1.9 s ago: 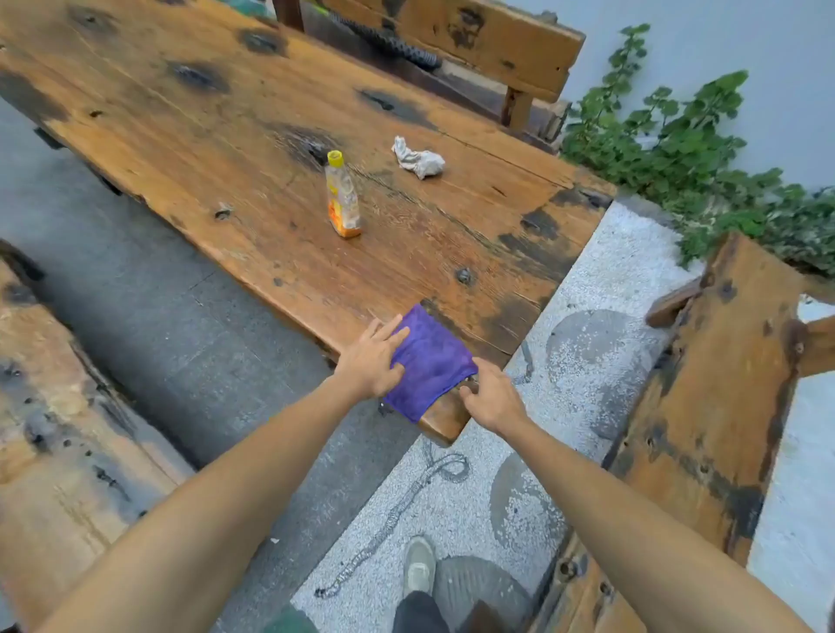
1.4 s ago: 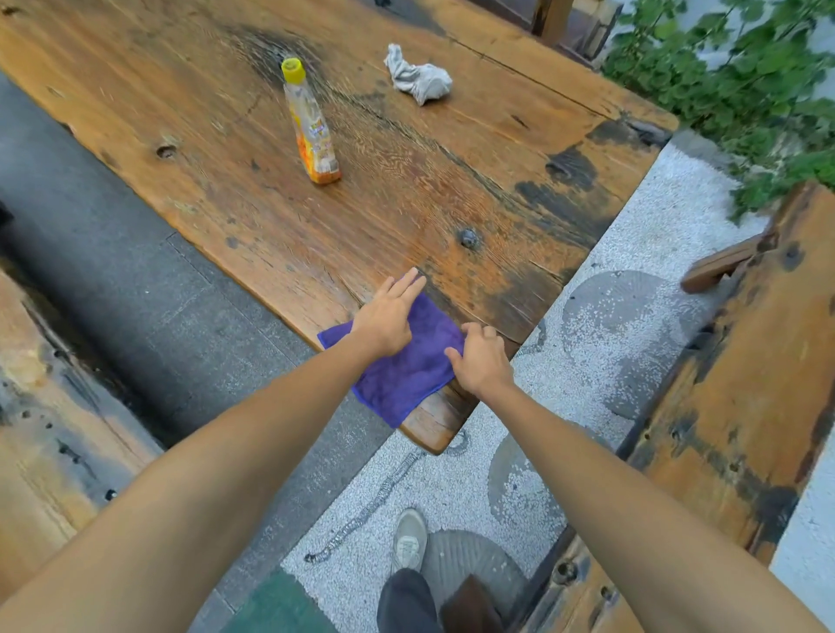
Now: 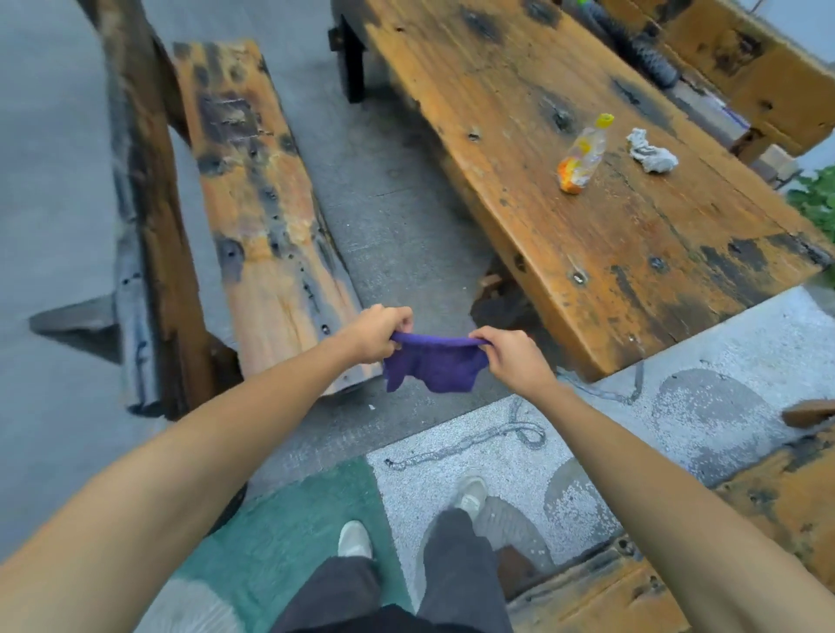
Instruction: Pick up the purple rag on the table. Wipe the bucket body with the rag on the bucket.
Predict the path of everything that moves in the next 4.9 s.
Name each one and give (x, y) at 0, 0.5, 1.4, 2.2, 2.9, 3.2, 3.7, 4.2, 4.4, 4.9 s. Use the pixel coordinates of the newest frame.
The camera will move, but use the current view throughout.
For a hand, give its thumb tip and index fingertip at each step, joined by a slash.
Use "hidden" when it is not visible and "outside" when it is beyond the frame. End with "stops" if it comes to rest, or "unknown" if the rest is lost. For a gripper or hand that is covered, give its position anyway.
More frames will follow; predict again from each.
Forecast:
purple rag: (437, 360) (250, 472) (114, 608) (197, 526) (208, 522) (208, 513) (181, 488) (156, 500) (158, 504) (197, 491)
black bucket with metal rim: (230, 506) (230, 506) (230, 506) (230, 506) (232, 505) (228, 497) (220, 487) (212, 492) (224, 487) (264, 475)
left hand: (387, 344)/(400, 338) (186, 499)/(210, 491) outside/(95, 622) (174, 542)/(180, 532) (176, 514)/(178, 511) (180, 509)/(181, 503) (166, 504)/(149, 476) (143, 507)/(131, 487) (146, 508)/(144, 496) (181, 502)/(173, 490)
right hand: (488, 350)/(471, 343) (302, 444)/(280, 448) (165, 585)/(140, 586) (213, 517)/(195, 503) (194, 500)/(195, 492) (187, 501)/(193, 486) (170, 476)/(176, 447) (149, 501)/(147, 472) (151, 502)/(146, 480) (180, 499)/(174, 481)

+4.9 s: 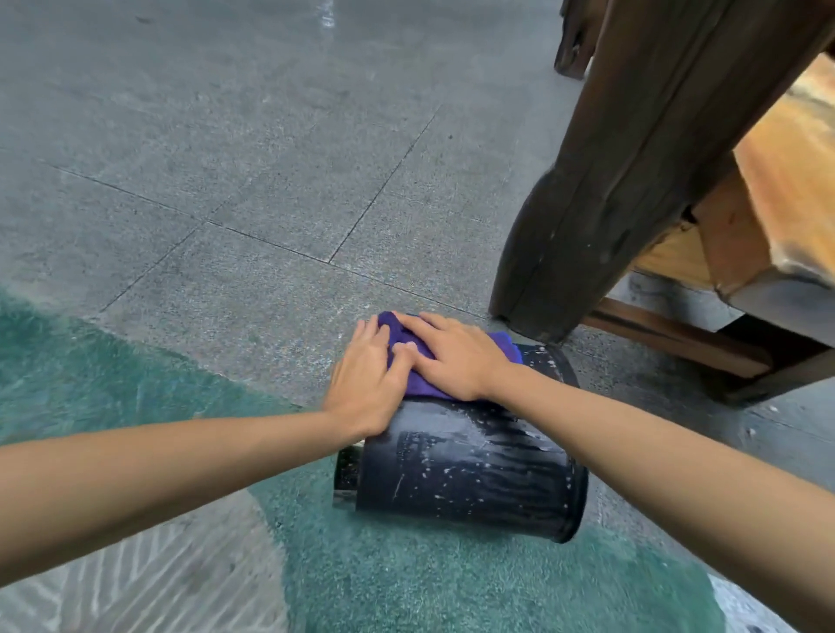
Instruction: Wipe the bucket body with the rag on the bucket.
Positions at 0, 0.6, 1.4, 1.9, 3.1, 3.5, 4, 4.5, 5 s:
purple rag: (431, 359) (491, 357) (401, 353) (467, 372) (398, 452) (494, 466) (523, 420) (446, 324) (428, 322)
black bucket with metal rim: (459, 441) (461, 434) (459, 438) (458, 438) (463, 444) (457, 433) (463, 411) (471, 388) (471, 379)
left hand: (412, 346)/(393, 324) (419, 358)/(398, 329) (379, 347)/(397, 354) (412, 404)/(398, 333) (417, 443)/(436, 374) (409, 447)/(429, 374) (390, 465)/(410, 368) (369, 427)/(405, 321) (380, 406)/(392, 332)
right hand: (399, 347)/(398, 316) (476, 337)/(479, 326) (370, 383)/(378, 342) (446, 401)/(452, 359) (409, 491)/(371, 481) (514, 526)/(470, 523) (528, 463)/(496, 444) (475, 333)/(436, 308) (452, 343)/(420, 307)

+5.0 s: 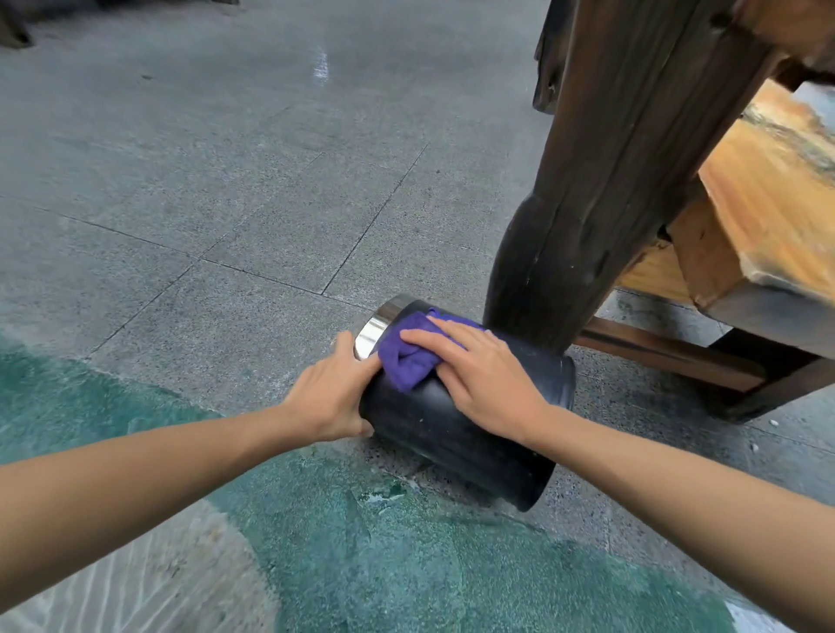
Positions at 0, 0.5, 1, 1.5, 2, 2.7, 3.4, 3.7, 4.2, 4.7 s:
purple rag: (417, 347) (429, 313) (377, 325) (445, 293) (456, 237) (421, 298) (395, 324) (423, 336) (491, 331) (557, 349)
black bucket with metal rim: (463, 402) (461, 398) (459, 376) (455, 384) (446, 370) (449, 355) (449, 356) (448, 356) (440, 357) (487, 401)
left hand: (374, 434)/(383, 358) (410, 430)/(404, 340) (423, 404)/(402, 297) (387, 345)/(378, 304) (372, 306)/(373, 294) (389, 311)/(383, 289) (384, 322)/(372, 273) (382, 311)/(364, 283) (387, 316)/(361, 283) (447, 313)/(418, 320)
right hand: (443, 367)/(409, 332) (460, 323)/(427, 290) (395, 337)/(359, 304) (445, 307)/(460, 307) (460, 256)/(477, 272) (422, 328)/(434, 284) (398, 357)/(399, 310) (420, 367)/(420, 306) (485, 339)/(499, 293) (569, 332)/(561, 327)

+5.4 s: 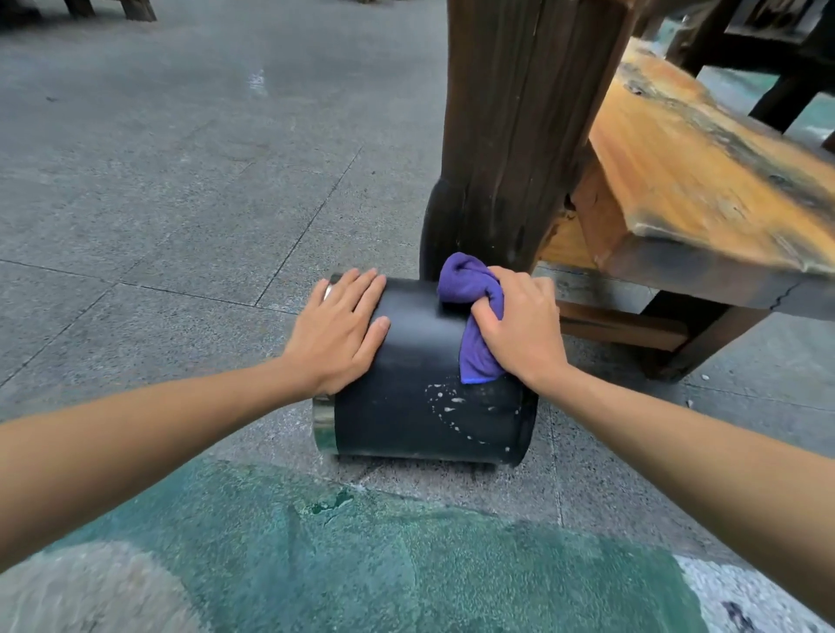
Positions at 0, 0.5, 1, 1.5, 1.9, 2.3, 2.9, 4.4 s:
purple rag: (476, 313) (357, 329) (394, 343) (500, 338) (335, 359) (391, 371) (487, 357) (358, 440)
black bucket with metal rim: (423, 371) (422, 367) (422, 363) (419, 366) (422, 360) (423, 362) (416, 375) (380, 411)
right hand: (484, 301)/(486, 277) (351, 360)/(363, 300) (401, 367)/(402, 312) (509, 347)/(511, 308) (355, 373)/(341, 326) (403, 384)/(393, 338) (508, 368)/(495, 317) (366, 468)/(350, 405)

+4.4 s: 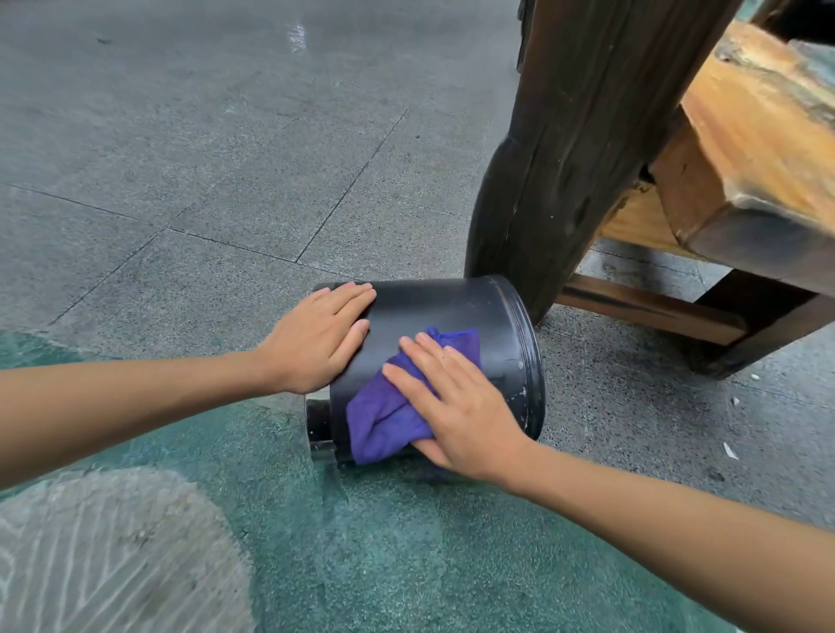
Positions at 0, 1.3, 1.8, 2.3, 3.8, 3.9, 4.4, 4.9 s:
purple rag: (402, 398) (404, 352) (454, 365) (465, 348) (486, 254) (449, 233) (386, 278) (466, 281)
black bucket with metal rim: (425, 372) (420, 347) (418, 357) (416, 349) (440, 351) (436, 347) (436, 325) (425, 315)
left hand: (367, 325)/(371, 294) (379, 363)/(379, 317) (342, 454)/(364, 331) (349, 431)/(361, 309) (374, 279)/(378, 271) (356, 262)/(375, 276) (341, 224)/(345, 266) (361, 216)/(364, 243)
right hand: (408, 427)/(396, 364) (416, 365)/(396, 319) (466, 382)/(454, 331) (482, 349)/(469, 306) (488, 252)/(492, 243) (453, 244)/(469, 228) (345, 305)/(385, 259) (467, 309)/(477, 253)

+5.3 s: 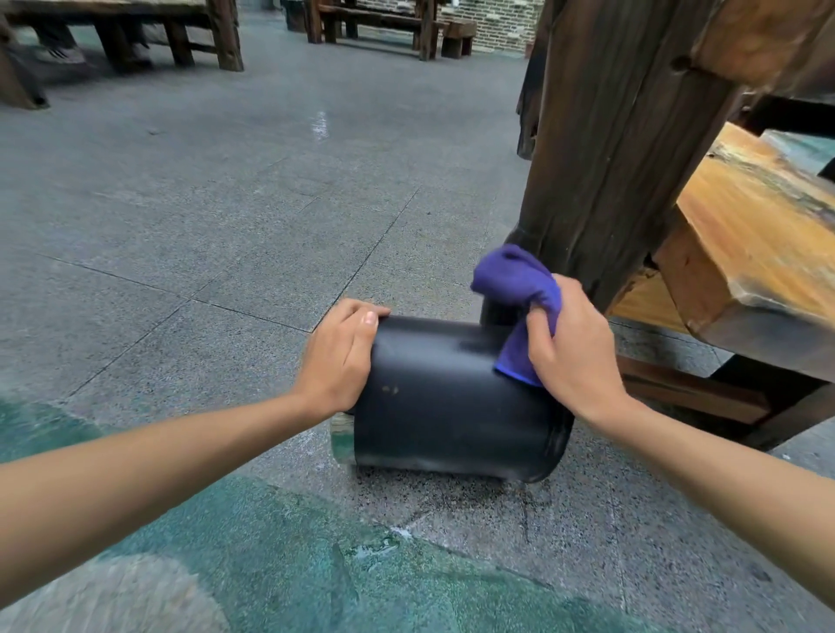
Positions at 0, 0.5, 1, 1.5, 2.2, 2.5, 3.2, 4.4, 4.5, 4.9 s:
purple rag: (522, 303) (399, 333) (537, 336) (515, 374) (513, 411) (515, 419) (521, 475) (534, 380) (539, 371) (535, 349)
black bucket with metal rim: (450, 398) (453, 394) (450, 412) (441, 490) (423, 514) (430, 505) (427, 461) (458, 393) (461, 389) (467, 390)
left hand: (366, 311)/(387, 316) (366, 322)/(373, 319) (422, 369)/(378, 341) (389, 604)/(434, 424) outside/(480, 463) outside/(484, 442) (464, 552)/(516, 410) (455, 445)/(463, 347) (449, 427)/(449, 335) (440, 423)/(441, 327)
right hand: (537, 311)/(539, 288) (402, 352)/(417, 311) (561, 336)/(549, 324) (532, 366)/(530, 383) (522, 408)/(522, 426) (533, 423)/(512, 406) (482, 592)/(532, 448) (524, 446)/(552, 370) (532, 429)/(559, 359) (536, 409)/(558, 340)

